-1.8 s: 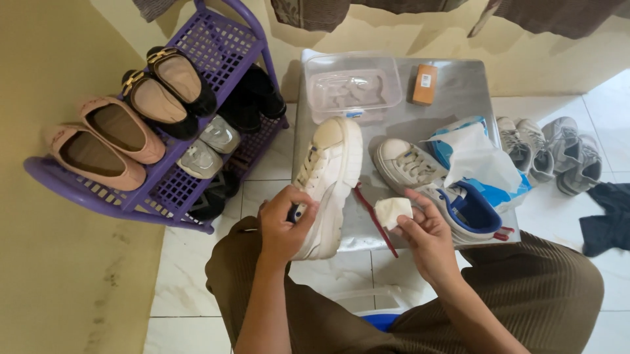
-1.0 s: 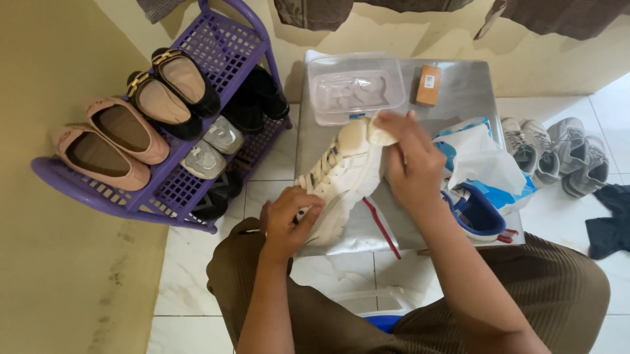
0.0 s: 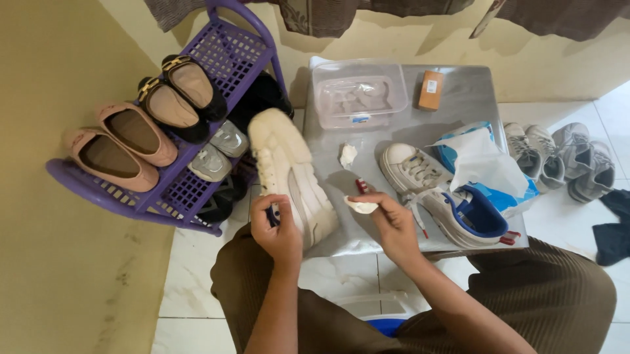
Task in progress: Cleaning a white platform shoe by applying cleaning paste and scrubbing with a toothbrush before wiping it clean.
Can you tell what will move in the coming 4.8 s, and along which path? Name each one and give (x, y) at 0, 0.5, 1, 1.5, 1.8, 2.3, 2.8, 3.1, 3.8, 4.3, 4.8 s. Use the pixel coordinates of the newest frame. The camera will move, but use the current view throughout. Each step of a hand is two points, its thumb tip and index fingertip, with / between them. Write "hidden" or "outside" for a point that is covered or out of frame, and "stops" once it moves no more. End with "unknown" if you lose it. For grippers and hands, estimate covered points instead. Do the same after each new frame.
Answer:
white platform sneaker: (290, 179) (296, 192) (320, 185) (326, 193) (318, 200) (325, 203) (317, 201) stops
folded white wipe: (361, 206) (380, 204) (396, 204) (397, 209) (393, 216) (394, 219) (338, 262) (357, 196) (325, 148) (327, 220) (327, 193)
left hand: (282, 196)/(283, 198) (288, 197)/(282, 194) (330, 202)/(331, 188) (341, 205)/(310, 176) (326, 198)/(301, 174) (324, 188)/(308, 178) (310, 192)/(303, 170) (329, 204)/(300, 169) (311, 202)/(299, 170) stops
right hand: (370, 204)/(354, 198) (390, 202)/(376, 196) (405, 204)/(394, 194) (406, 210)/(395, 200) (403, 214)/(392, 204) (401, 219)/(392, 211) (348, 255)/(335, 264) (366, 196)/(353, 193) (333, 154)/(320, 153) (338, 215)/(320, 219) (325, 167)/(312, 171)

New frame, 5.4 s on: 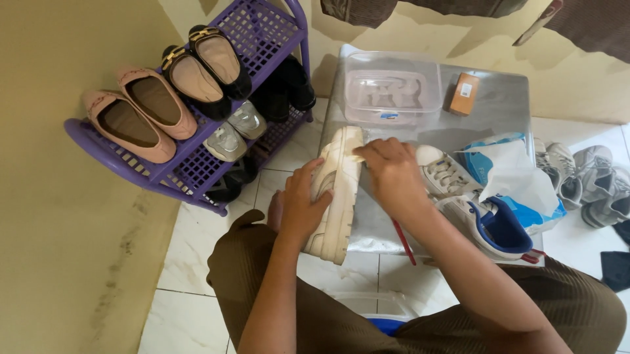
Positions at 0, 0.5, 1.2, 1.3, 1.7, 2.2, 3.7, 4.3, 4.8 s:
folded white wipe: (355, 154) (355, 174) (343, 150) (346, 155) (365, 154) (349, 140) (361, 190) (349, 154) (347, 208)
right hand: (370, 160)/(356, 156) (367, 180)/(356, 177) (351, 151)/(342, 152) (353, 156)/(345, 155) (380, 156)/(363, 157) (360, 150)/(349, 145) (372, 194)/(356, 194) (356, 164)/(346, 161) (360, 205)/(349, 209)

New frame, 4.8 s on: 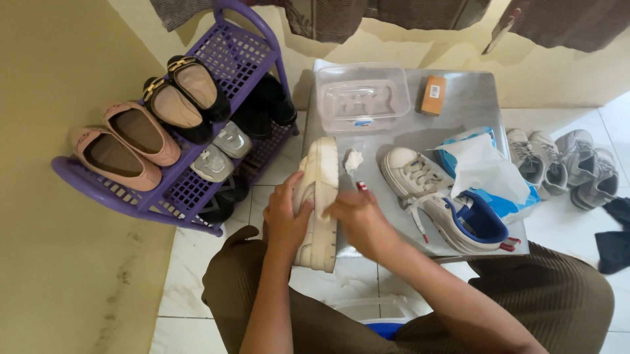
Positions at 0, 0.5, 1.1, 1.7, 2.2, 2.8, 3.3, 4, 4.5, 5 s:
folded white wipe: (326, 215) (315, 212) (323, 264) (371, 185) (363, 168) stops
red toothbrush: (362, 187) (362, 187) (362, 187) (362, 187) (366, 204) (367, 181) (360, 99) (349, 128) (353, 130) (320, 194)
left hand: (310, 202)/(302, 173) (301, 197)/(301, 173) (299, 196)/(302, 176) (322, 203)/(329, 187) (321, 206)/(328, 189) (293, 197)/(287, 189) (294, 195)/(292, 192) (307, 200)/(292, 196) (305, 196)/(292, 196) (309, 201)/(294, 196)
right hand: (338, 211)/(327, 216) (321, 221)/(314, 220) (335, 267)/(326, 280) (384, 187)/(377, 184) (378, 237)/(380, 217) (392, 201)/(395, 185) (380, 107)/(377, 101) (384, 139)/(382, 129) (387, 144)/(384, 137) (385, 213)/(379, 198)

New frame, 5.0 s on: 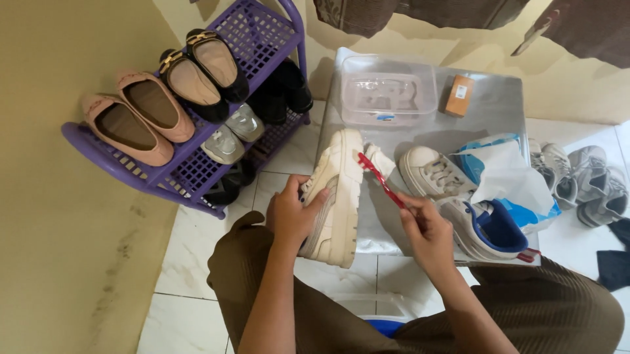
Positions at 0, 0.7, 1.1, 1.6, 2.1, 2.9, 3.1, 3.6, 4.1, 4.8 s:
white platform sneaker: (333, 199) (376, 208) (383, 184) (370, 183) (366, 187) (378, 191) (380, 188) stops
red toothbrush: (385, 185) (456, 189) (471, 186) (450, 191) (440, 200) (449, 186) (457, 177) (464, 172) (457, 172) (464, 171)
left hand: (327, 191)/(312, 186) (356, 215)/(346, 197) (348, 204)/(344, 191) (342, 214)/(336, 198) (349, 225)/(334, 222) (362, 227)/(350, 231) (367, 225)/(349, 230) (370, 226)/(351, 232) (370, 224)/(352, 223) (371, 225)/(352, 229)
right hand: (404, 212)/(400, 196) (466, 222)/(470, 206) (480, 220)/(481, 208) (472, 224)/(474, 211) (458, 227)/(460, 213) (477, 219)/(476, 213) (486, 208)/(481, 197) (489, 204)/(487, 193) (480, 203)/(480, 190) (481, 198)/(482, 188)

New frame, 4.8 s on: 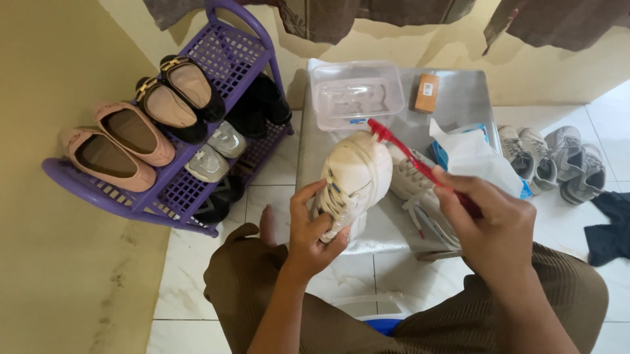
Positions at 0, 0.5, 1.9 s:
red toothbrush: (418, 164) (406, 179) (411, 176)
right hand: (441, 188)/(439, 179) (432, 205)/(430, 193) (439, 205)/(434, 192)

